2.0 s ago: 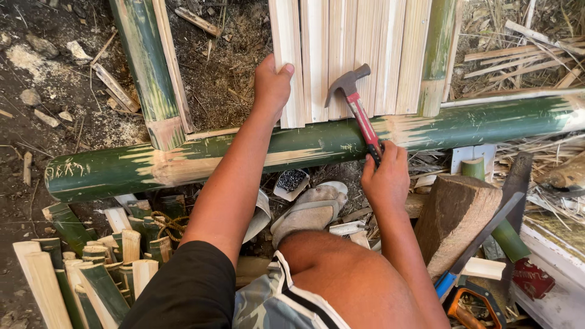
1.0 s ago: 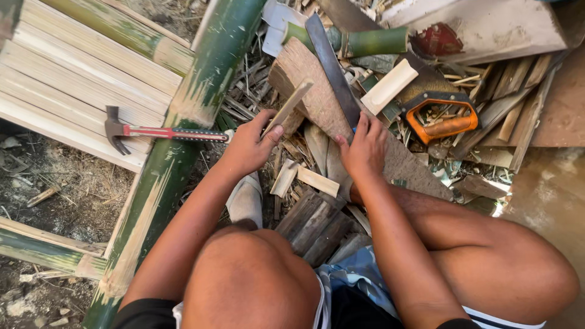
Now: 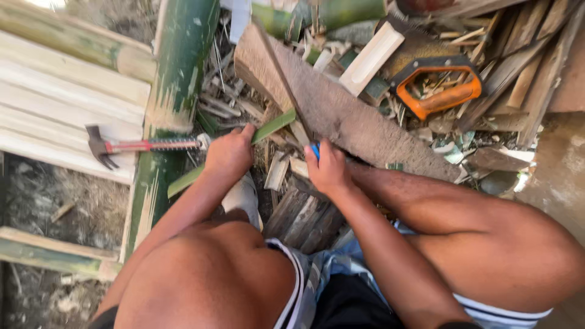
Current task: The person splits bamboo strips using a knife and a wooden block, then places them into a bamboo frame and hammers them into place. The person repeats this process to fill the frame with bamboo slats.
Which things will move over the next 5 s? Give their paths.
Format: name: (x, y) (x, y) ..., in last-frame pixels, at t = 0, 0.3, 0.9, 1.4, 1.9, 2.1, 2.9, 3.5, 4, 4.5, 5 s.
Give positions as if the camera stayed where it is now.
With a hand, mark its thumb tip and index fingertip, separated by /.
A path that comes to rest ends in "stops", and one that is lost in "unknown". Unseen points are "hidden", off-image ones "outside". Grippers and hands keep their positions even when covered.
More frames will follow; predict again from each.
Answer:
blue-handled machete: (289, 96) (330, 80) (293, 80) (299, 72) (284, 90) (291, 91) (221, 75) stops
bamboo slat with green back: (233, 153) (235, 147) (235, 152) (234, 153) (236, 146) (241, 143) (33, 181) (41, 171) (32, 171) (20, 198) (28, 177)
left hand: (250, 142)/(251, 129) (252, 142)/(252, 129) (248, 142)/(251, 126) (248, 143)/(251, 128) (251, 138)/(251, 125) (258, 140)/(257, 132) (21, 185)/(18, 176) (15, 175)/(16, 167) (9, 177)/(12, 170) outside/(1, 202) outside/(8, 176)
right hand: (304, 145)/(316, 143) (316, 153)/(321, 148) (307, 149)/(314, 146) (310, 149)/(317, 140) (302, 145)/(316, 147) (302, 140)/(316, 137) (134, 181)/(99, 155) (135, 171)/(96, 144) (132, 167)/(92, 140) (128, 166)/(94, 137) (124, 165)/(87, 138)

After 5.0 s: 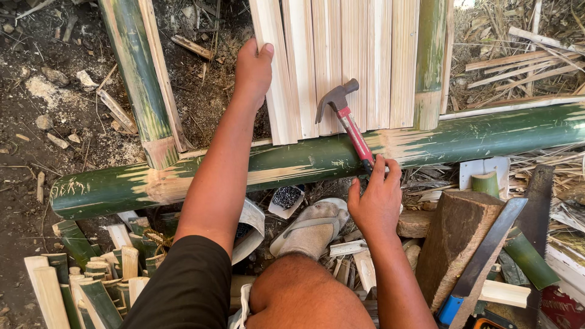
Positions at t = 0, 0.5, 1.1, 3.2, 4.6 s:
red-handled claw hammer: (354, 133) (355, 134) (356, 171) (334, 10) outside
bamboo slat with green back: (273, 62) (275, 65) (291, 88) (284, 57) (268, 46)
left hand: (270, 43)/(274, 47) (276, 50)/(275, 40) (298, 191)/(299, 187) outside (270, 16)/(274, 25)
right hand: (357, 181)/(382, 155) (362, 179)/(384, 158) (349, 218)/(352, 215) (319, 69)/(325, 88) (297, 48)/(304, 67)

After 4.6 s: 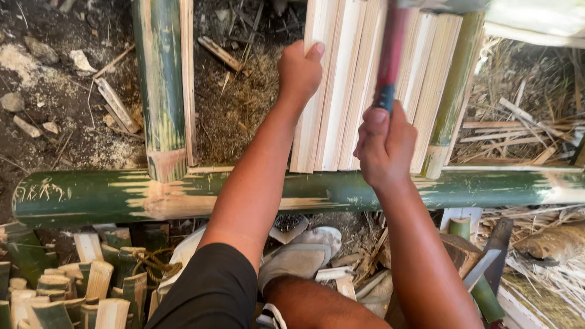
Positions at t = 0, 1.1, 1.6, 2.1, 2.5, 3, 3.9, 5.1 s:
red-handled claw hammer: (393, 46) (370, 52) (361, 205) (339, 221) (344, 218) (339, 204) (348, 210) (370, 207)
bamboo slat with green back: (314, 78) (317, 85) (336, 118) (336, 118) (336, 118) (336, 118) (336, 118) (317, 104)
left hand: (318, 47)/(316, 54) (319, 52)/(317, 63) (319, 207)/(314, 208) (299, 227)/(300, 222) (314, 239)/(316, 225) (312, 184)/(316, 177) (312, 153)/(317, 148) (318, 125)/(313, 122)
right hand: (375, 103)/(366, 116) (363, 111)/(365, 122) (361, 248)/(353, 254) (346, 264)/(343, 264) (345, 261)/(343, 264) (343, 249)/(345, 251) (344, 252)/(344, 257) (355, 237)/(351, 236)

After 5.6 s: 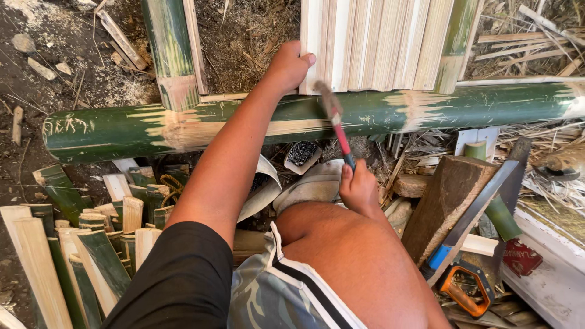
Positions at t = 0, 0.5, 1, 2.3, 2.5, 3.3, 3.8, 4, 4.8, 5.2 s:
red-handled claw hammer: (340, 133) (351, 147) (359, 77) stops
bamboo slat with green back: (312, 24) (315, 20) outside stops
bamboo slat with green back: hidden hidden hidden (112, 281) (41, 243) (283, 14) (296, 18) (296, 26) (294, 34) (302, 30)
left hand: (314, 58)/(311, 59) (308, 46)/(310, 60) (244, 147)/(248, 135) (116, 284)/(106, 283) (63, 278)/(40, 262) (286, 34)/(281, 19) (295, 31)/(294, 19) (298, 31)/(295, 21) (298, 71)/(298, 63) (303, 77)/(305, 66)
right hand: (350, 169)/(353, 173) (351, 172)/(353, 170) (384, 132)/(395, 127) outside/(124, 312) outside (336, 110)/(355, 94) (304, 109)/(311, 115) (300, 108)/(306, 117) (296, 110)/(303, 122) (298, 112)/(305, 124)

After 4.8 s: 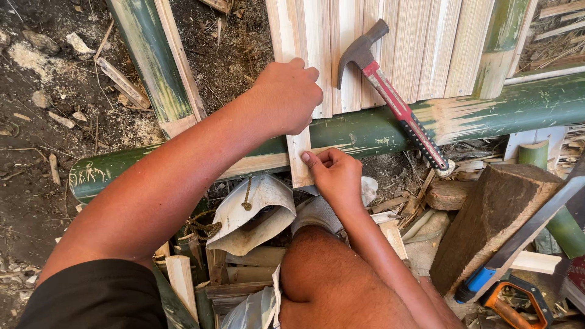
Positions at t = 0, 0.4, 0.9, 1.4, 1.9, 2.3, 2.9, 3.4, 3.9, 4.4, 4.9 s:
blue-handled machete: (530, 233) (530, 233) (530, 233) (468, 228) (505, 226) (497, 222) (529, 243) (479, 210) (517, 260) (465, 216) (449, 216)
bamboo slat with green back: (290, 73) (298, 68) (455, 201) (521, 201) (494, 233) (485, 226) (516, 247) (448, 218) (501, 251) (432, 219) (434, 225)
left hand: (299, 117)/(299, 106) (306, 122)/(308, 107) (461, 278)/(419, 212) (520, 223)/(465, 185) (490, 237)/(460, 229) (477, 230)/(442, 223) (459, 254)/(432, 235) (428, 220)/(404, 204) (435, 244)/(415, 220) (409, 229)/(385, 212) (407, 229)/(386, 209)
right hand: (305, 154)/(316, 163) (308, 156)/(319, 163) (481, 289)/(504, 283) (451, 270)/(443, 269) (468, 278)/(464, 273) (460, 272)/(453, 270) (477, 289)/(472, 282) (447, 253)/(454, 254) (462, 287)/(464, 282) (435, 253)/(436, 257) (438, 251)/(449, 252)

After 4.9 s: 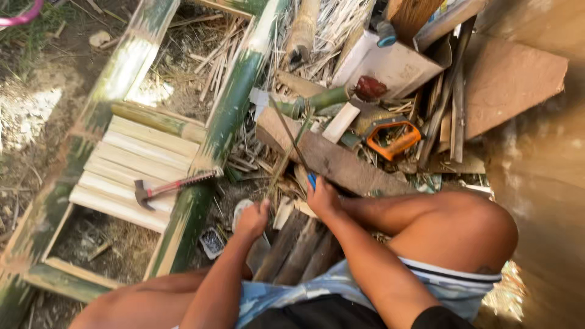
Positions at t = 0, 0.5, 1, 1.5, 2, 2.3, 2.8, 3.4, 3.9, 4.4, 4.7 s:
red-handled claw hammer: (172, 186) (172, 186) (172, 186) (172, 186) (159, 185) (160, 187) (169, 184) (204, 203) (175, 202) (120, 204) (121, 205)
blue-handled machete: (293, 143) (284, 115) (277, 109) stops
bamboo slat with green back: (285, 161) (264, 156) (218, 166) (132, 219) (154, 216) (158, 210) stops
left hand: (268, 186)/(260, 192) (261, 186)/(266, 203) (192, 198)/(196, 188) (128, 235)/(134, 229) (137, 232)/(141, 226) (136, 224)/(139, 220) (129, 239)/(124, 245) (226, 233)/(227, 233) (199, 238)/(203, 240) (75, 248)/(72, 249) (67, 236)/(60, 239)
right hand: (305, 165)/(315, 155) (304, 162)/(313, 158) (247, 164)/(239, 134) (136, 242)/(121, 225) (156, 196)/(153, 191) (151, 201)/(147, 197) (172, 197)/(157, 185) (196, 226)/(209, 221) (169, 227)/(184, 224) (123, 227)/(138, 225) (119, 228)/(135, 226)

